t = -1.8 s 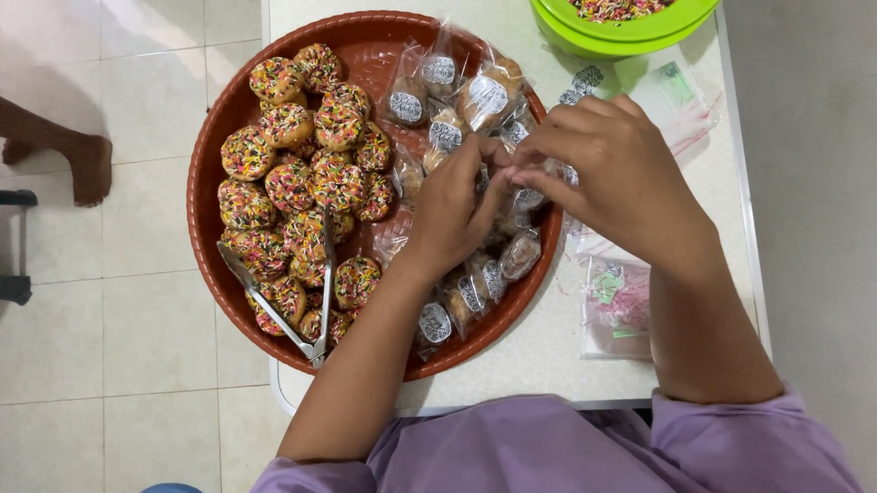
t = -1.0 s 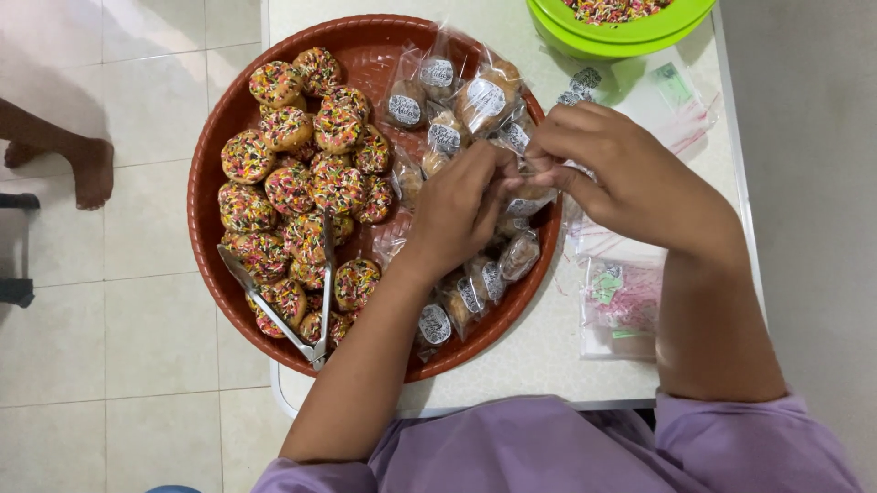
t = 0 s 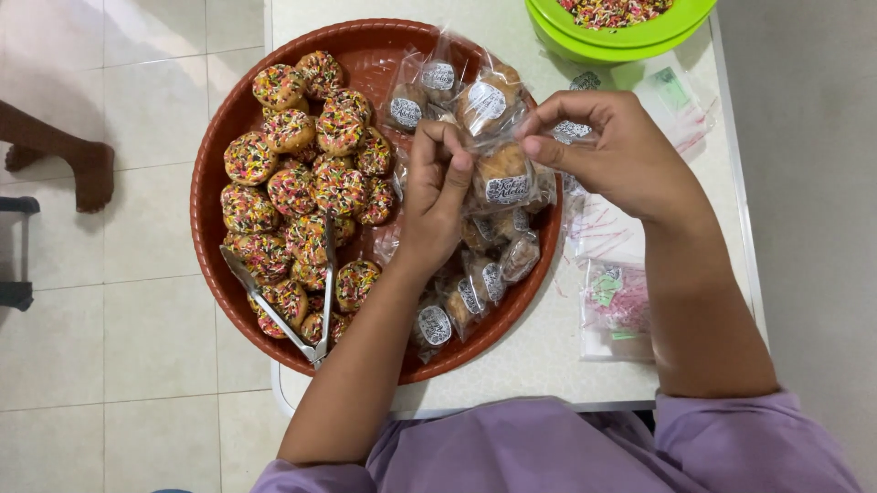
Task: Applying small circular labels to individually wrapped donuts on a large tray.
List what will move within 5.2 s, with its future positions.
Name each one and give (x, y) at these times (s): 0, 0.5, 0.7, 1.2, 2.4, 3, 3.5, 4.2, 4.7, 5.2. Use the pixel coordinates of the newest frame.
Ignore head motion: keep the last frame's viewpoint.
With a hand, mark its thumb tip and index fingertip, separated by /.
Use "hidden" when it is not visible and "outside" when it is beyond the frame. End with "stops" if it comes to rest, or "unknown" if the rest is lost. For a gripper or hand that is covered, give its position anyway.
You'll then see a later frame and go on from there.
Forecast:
wrapped golden donut with label: (503, 171) (500, 165) (495, 153) (493, 148) (501, 149) (501, 149) (503, 151) (505, 151) (505, 137) (492, 130)
left hand: (465, 152)/(460, 155) (462, 153)/(458, 157) (456, 146)/(453, 150) (452, 138)/(459, 133) (475, 136)/(477, 139) (472, 141)/(469, 150) (473, 143)/(468, 158) (469, 157)/(463, 177) (474, 161)/(470, 179) (498, 156)/(482, 130)
right hand: (519, 142)/(519, 140) (514, 126)/(512, 130) (524, 117)/(523, 119) (523, 114)/(527, 127) (525, 140)/(524, 137) (528, 134)/(531, 141) (533, 127)/(532, 148) (544, 148)/(543, 157) (545, 151)/(545, 159) (566, 104)/(566, 99)

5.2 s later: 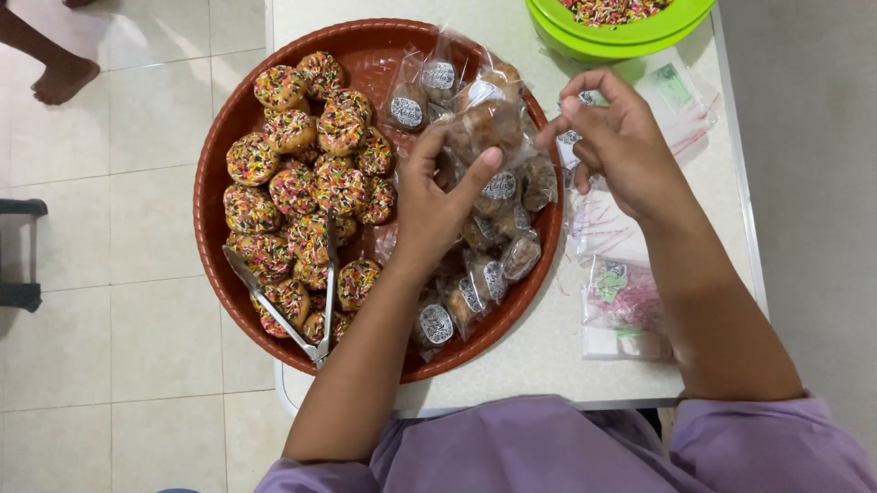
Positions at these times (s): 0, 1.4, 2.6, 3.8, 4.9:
wrapped golden donut with label: (489, 130) (493, 174) stops
left hand: (495, 155)/(479, 130) (461, 178)/(482, 166) (500, 168)/(496, 159) (505, 170)/(510, 158) (510, 172)/(513, 151)
right hand: (562, 103)/(563, 98) (533, 170)/(530, 166) (515, 168)/(502, 151) (530, 177)/(539, 168) (578, 147)/(571, 137)

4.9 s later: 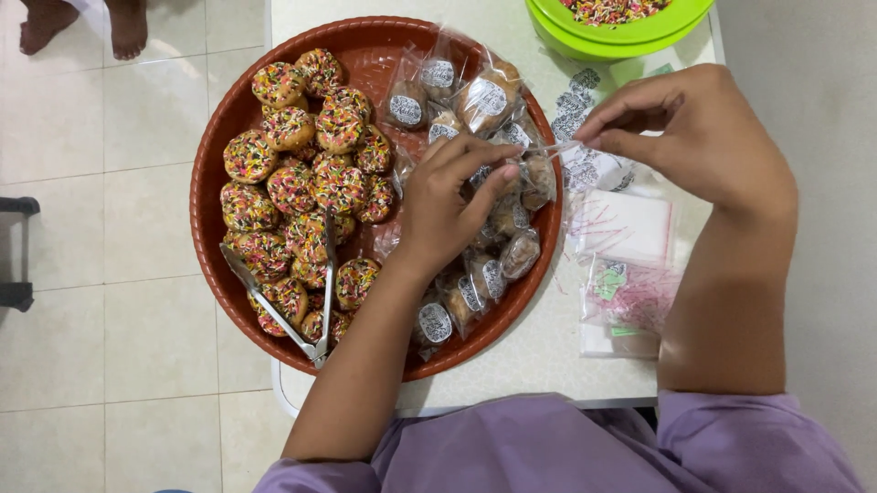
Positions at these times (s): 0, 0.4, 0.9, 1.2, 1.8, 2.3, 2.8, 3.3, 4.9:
wrapped golden donut with label: (499, 178) (501, 173) (503, 173) (503, 173) (505, 175) (505, 176) (506, 175) (504, 174) (380, 24)
left hand: (515, 171)/(518, 149) (501, 158)/(502, 138) (496, 155)/(501, 140) (495, 155)/(499, 139) (494, 159)/(499, 144) (493, 159)/(501, 148) (492, 160)/(500, 147) (491, 156)/(491, 136) (466, 157)/(452, 153)
right hand: (584, 145)/(577, 136) (624, 181)/(612, 178) (594, 191)/(584, 168) (579, 146)/(574, 164) (596, 222)/(590, 226) (587, 226)/(573, 210) (607, 220)/(587, 196) (629, 179)/(627, 167) (383, 45)/(391, 20)

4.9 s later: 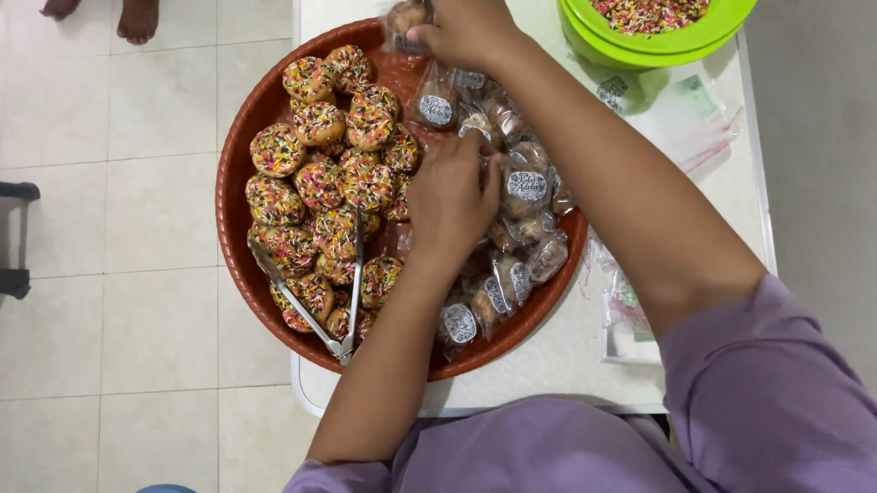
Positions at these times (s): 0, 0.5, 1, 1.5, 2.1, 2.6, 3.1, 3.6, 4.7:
wrapped golden donut with label: (407, 23) (420, 47) (432, 52) stops
wrapped brown donut with label: (436, 105) (436, 105) (560, 179) (576, 206) (571, 205) (576, 207) (572, 199) (572, 194) (558, 204)
left hand: (494, 159)/(479, 155) (489, 147)/(468, 152) (518, 151)/(512, 138) (555, 187)/(549, 189) (557, 185)/(541, 186) (562, 193)/(547, 186) (562, 197)/(544, 194) (569, 199)/(545, 206) (550, 194)/(531, 192)
right hand: (409, 44)/(418, 20) (433, 72)/(449, 69) (546, 140)/(526, 139) (577, 200)/(570, 191) (579, 173)/(585, 175) (581, 189)/(586, 197) (591, 179)/(589, 183) (590, 169)/(589, 171) (556, 201)/(567, 191)

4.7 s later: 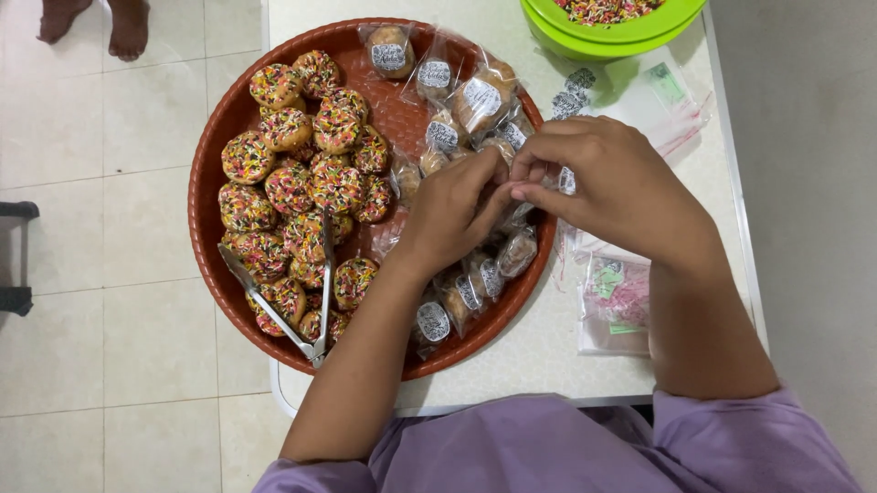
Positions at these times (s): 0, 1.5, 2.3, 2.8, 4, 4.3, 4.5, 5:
wrapped brown donut with label: (518, 196) (520, 179) (521, 172) (520, 172) (517, 174) (506, 174) (502, 165) (500, 157)
left hand: (512, 186)/(493, 186) (502, 172)/(493, 172) (505, 171)/(490, 176) (504, 172)/(490, 174) (494, 163)/(483, 162) (478, 152)/(472, 154) (475, 146)/(467, 154) (476, 140)/(464, 145)
right hand: (514, 193)/(524, 183) (644, 211)/(652, 218) (601, 210)/(593, 220) (610, 204)/(596, 215) (564, 159)/(558, 148) (524, 145)/(524, 139) (522, 132)/(525, 129) (524, 125)/(519, 126)

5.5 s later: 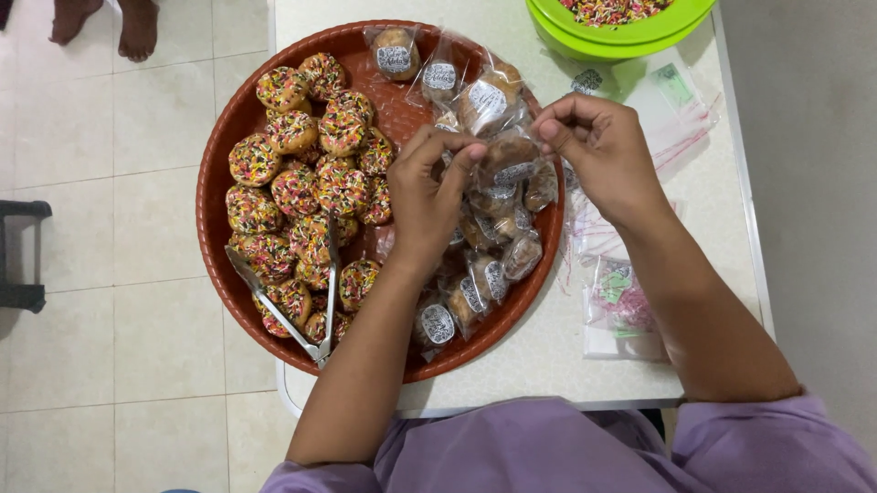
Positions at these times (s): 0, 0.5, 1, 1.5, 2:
left hand: (482, 144)/(479, 146) (472, 144)/(470, 141) (481, 146)/(474, 158) (487, 154)/(478, 169) (487, 172)/(481, 187)
right hand: (541, 121)/(534, 124) (532, 127)/(529, 130) (531, 130)/(525, 142) (548, 140)/(539, 154) (539, 152)/(535, 167)

